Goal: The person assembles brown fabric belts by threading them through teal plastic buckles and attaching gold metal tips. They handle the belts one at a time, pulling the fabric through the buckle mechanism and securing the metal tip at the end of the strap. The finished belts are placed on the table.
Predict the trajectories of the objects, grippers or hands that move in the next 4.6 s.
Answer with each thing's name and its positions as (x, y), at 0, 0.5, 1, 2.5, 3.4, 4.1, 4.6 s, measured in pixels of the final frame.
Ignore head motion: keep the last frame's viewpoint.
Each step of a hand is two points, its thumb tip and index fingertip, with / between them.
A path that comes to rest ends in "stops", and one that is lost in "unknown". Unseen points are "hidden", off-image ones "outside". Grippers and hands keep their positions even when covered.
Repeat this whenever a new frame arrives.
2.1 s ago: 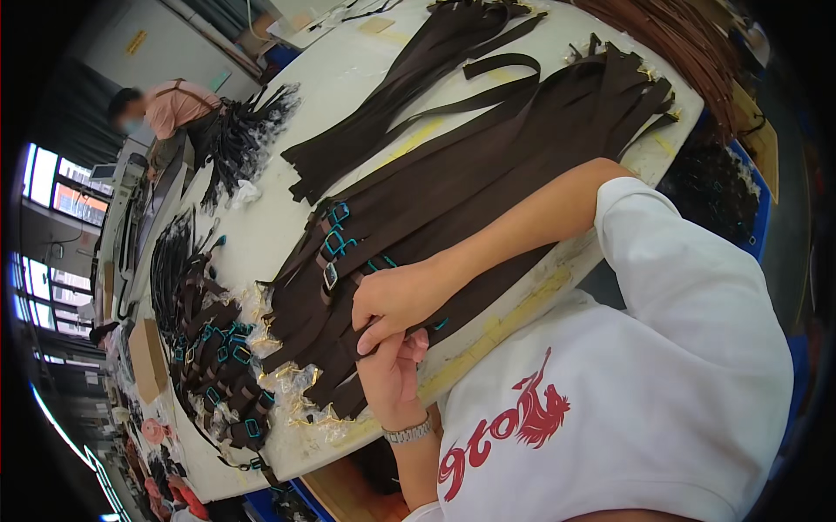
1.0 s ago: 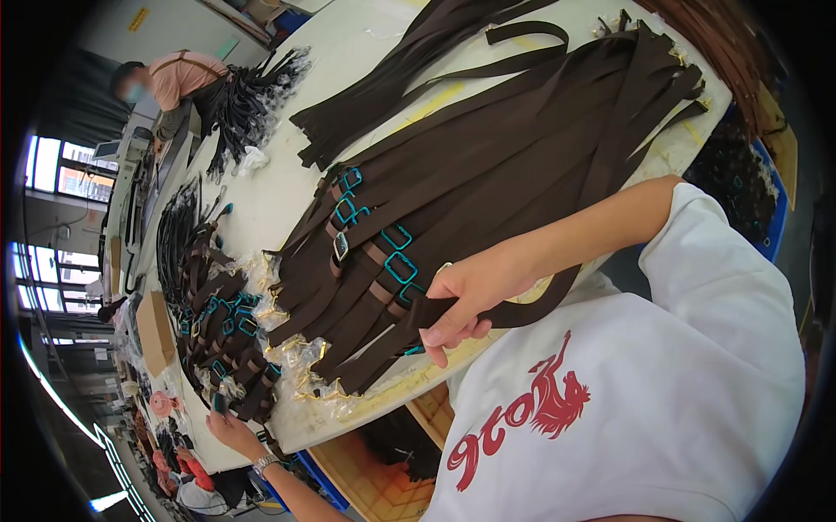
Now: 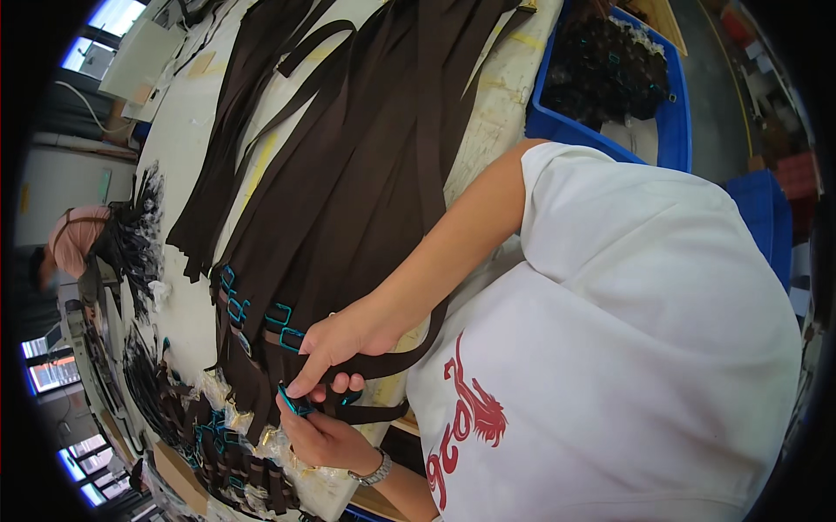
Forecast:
long brown fabric strap: (436, 316) (459, 280) (450, 212) (455, 232) (488, 227) (431, 237) (323, 291)
short brown strap with teal buckle and gold clasp: (353, 414) (325, 424) (314, 412) (271, 426) (320, 413) (304, 423) (233, 435)
left hand: (298, 415)/(275, 392) (328, 461)/(319, 441) (337, 388)/(289, 367) (365, 406)/(320, 385) (419, 422)/(385, 392) (352, 429)/(306, 400) (178, 445)/(153, 413)
right hand: (295, 398)/(315, 396) (327, 390)/(337, 368) (325, 379)/(333, 356) (347, 392)/(383, 401) (407, 411)/(431, 415) (347, 419)/(311, 396) (208, 443)/(201, 415)

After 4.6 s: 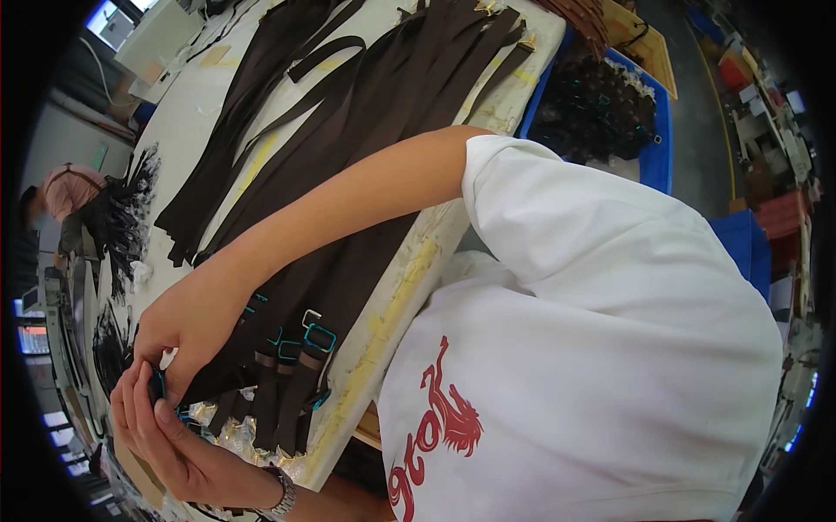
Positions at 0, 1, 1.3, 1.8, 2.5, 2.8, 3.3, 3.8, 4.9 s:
long brown fabric strap: (307, 281) (369, 285) (381, 235) (410, 261) (420, 273) (417, 274) stops
short brown strap with teal buckle and gold clasp: (209, 385) (335, 237) (353, 268) (380, 281) (393, 297) (387, 295) (385, 303) (387, 283) (391, 292)
left hand: (145, 407)/(125, 373) (298, 428)/(295, 422) (277, 439)/(270, 437) (322, 416)/(336, 430) (362, 428)/(375, 442) (348, 428)/(362, 424) (348, 440)/(364, 436) (360, 431)/(367, 430) (362, 422)/(378, 419)
right hand: (175, 413)/(171, 389) (331, 390)/(307, 381) (342, 395)/(339, 395) (356, 401)/(365, 402) (384, 421)/(374, 411) (379, 431)/(353, 409) (389, 440)/(345, 427) (392, 428)/(360, 409) (396, 430)/(360, 407)

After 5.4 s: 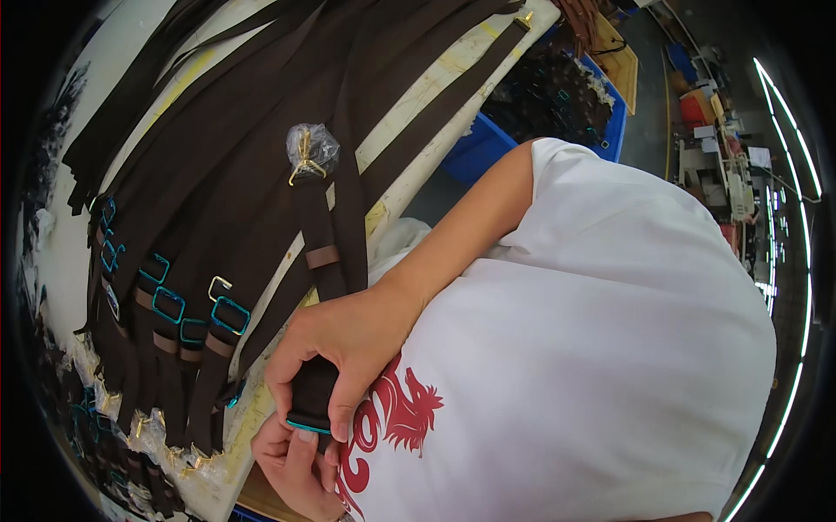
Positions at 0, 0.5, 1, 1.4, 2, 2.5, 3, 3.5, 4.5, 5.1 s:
long brown fabric strap: (350, 235) (349, 237) (346, 242) (312, 252) (298, 337) (312, 341) (323, 326) (344, 201) (343, 217) (349, 230)
short brown strap with teal buckle and gold clasp: (321, 257) (323, 257) (319, 256) (296, 295) (276, 352) (241, 326) (238, 310) (254, 306) (247, 340) (251, 359)
left hand: (297, 423)/(309, 418) (292, 421)/(301, 422) (291, 432)/(252, 408) (305, 406)/(296, 388) (247, 409)/(259, 410) (264, 370)/(262, 361) (255, 359)/(267, 351) (229, 378)/(257, 383) (233, 363)/(241, 353) (232, 349)/(222, 325)
right hand: (350, 439)/(299, 416) (340, 436)/(291, 410) (347, 428)/(298, 404) (365, 428)/(336, 402) (301, 308)/(269, 309) (215, 261)/(240, 324) (175, 256)/(174, 256) (188, 259)/(166, 259) (203, 356)/(218, 343) (177, 331)/(221, 369)

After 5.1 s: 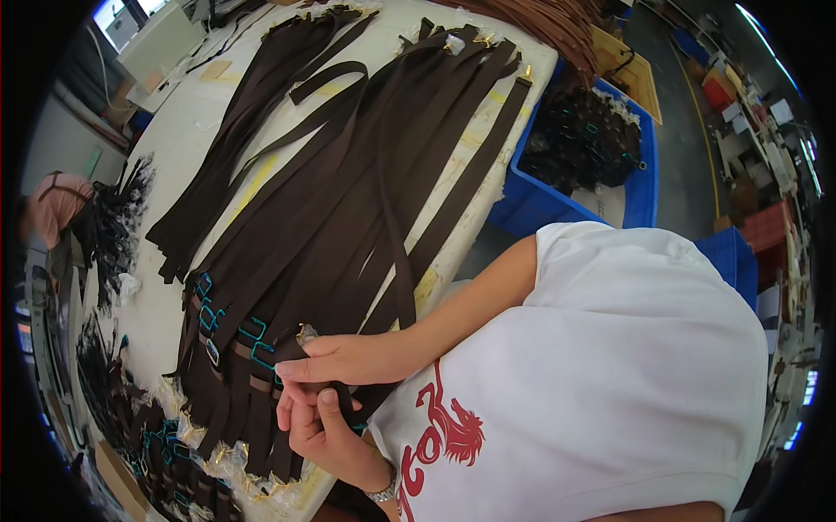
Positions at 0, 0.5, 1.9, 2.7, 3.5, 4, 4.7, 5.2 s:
long brown fabric strap: (405, 294) (400, 301) (390, 299) (382, 295) (385, 280) (380, 277) (397, 323) (394, 247)
short brown strap with teal buckle and gold clasp: (333, 391) (326, 387) (312, 447) (339, 473) (336, 426) (325, 434) (254, 463) (306, 445)
left hand: (318, 384)/(311, 368) (325, 394)/(321, 388) (279, 478)/(314, 474) (285, 490)/(295, 477) (334, 435)/(318, 426) (336, 434)/(315, 432) (255, 449)/(244, 435) (340, 443)/(290, 413)
right hand: (277, 367)/(309, 398) (286, 368)/(320, 408) (350, 441)/(334, 414) (366, 443)/(360, 433) (363, 423)/(358, 406) (352, 431)/(344, 413) (306, 467)/(315, 459) (329, 446)/(350, 434)

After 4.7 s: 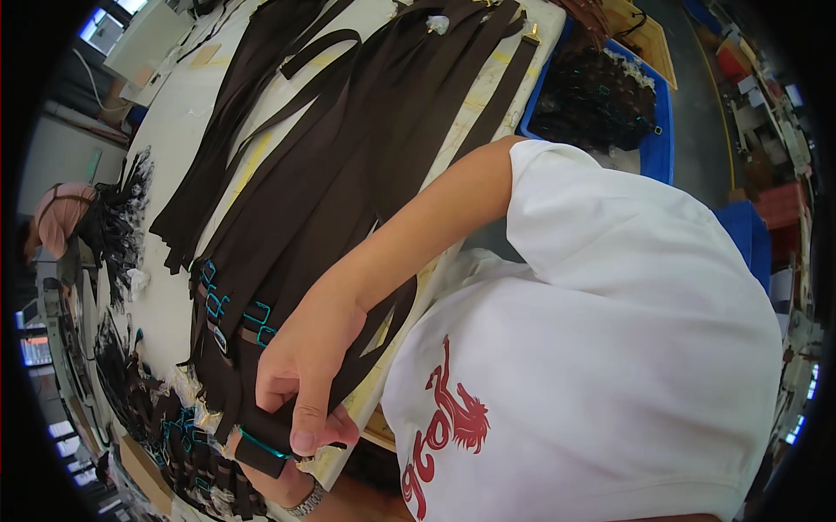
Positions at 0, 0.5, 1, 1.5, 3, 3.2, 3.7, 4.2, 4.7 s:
long brown fabric strap: (402, 300) (395, 222) (404, 202) (437, 184) (456, 183) (456, 189) (461, 170) (403, 188) (336, 162)
short brown strap with teal buckle and gold clasp: (264, 450) (310, 433) (322, 473) (335, 439) (324, 414) (360, 441) (383, 431) (297, 447) (268, 388)
left hand: (267, 433)/(256, 419) (345, 428)/(294, 401) (361, 453)/(327, 425) (339, 435)/(326, 423) (339, 411)/(321, 407) (356, 456)/(339, 438) (391, 434)/(397, 438) (289, 475)/(301, 490) (247, 453)/(251, 461)
right hand: (308, 458)/(320, 447) (334, 432)/(355, 418) (357, 414)/(401, 398) (363, 441)/(380, 402) (347, 404)/(353, 375) (383, 455)/(399, 431) (409, 422)/(409, 394) (374, 270)/(393, 252) outside

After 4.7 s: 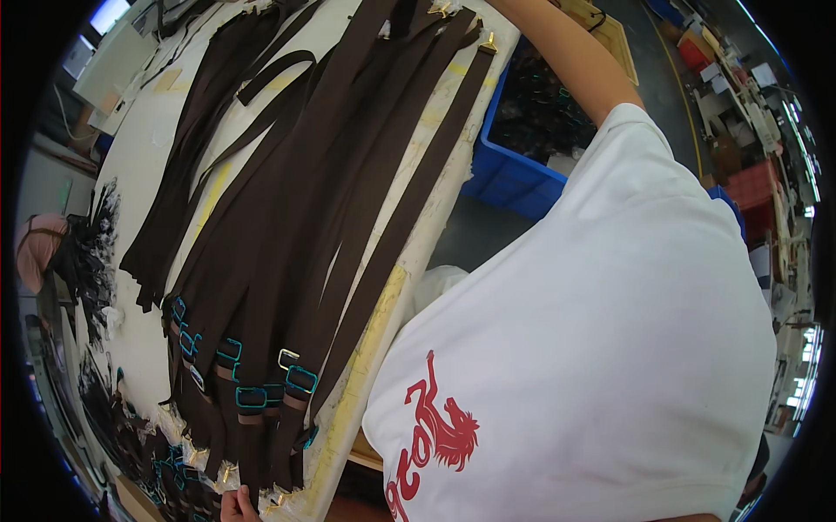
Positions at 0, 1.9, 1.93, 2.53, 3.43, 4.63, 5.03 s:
long brown fabric strap: (290, 196) (287, 238) stops
short brown strap with teal buckle and gold clasp: (251, 424) (209, 435) (209, 435) (209, 435) hidden hidden hidden
long brown fabric strap: (270, 111) (348, 290) (352, 287) (392, 280) (399, 313) (412, 305) (413, 314)
short brown strap with teal buckle and gold clasp: hidden outside outside outside (284, 492) (274, 468) (262, 449)
left hand: (239, 489)/(245, 498) (257, 437)/(279, 427) (265, 427)/(291, 422) (257, 519)/(235, 513) (243, 467)/(261, 468) (287, 483)/(287, 476) (272, 449)/(228, 426)
right hand: outside (295, 415)/(306, 392) (283, 429)/(286, 404) (285, 437)/(326, 438) (246, 447)/(262, 449) (275, 424)/(278, 407) (272, 418)/(277, 406)

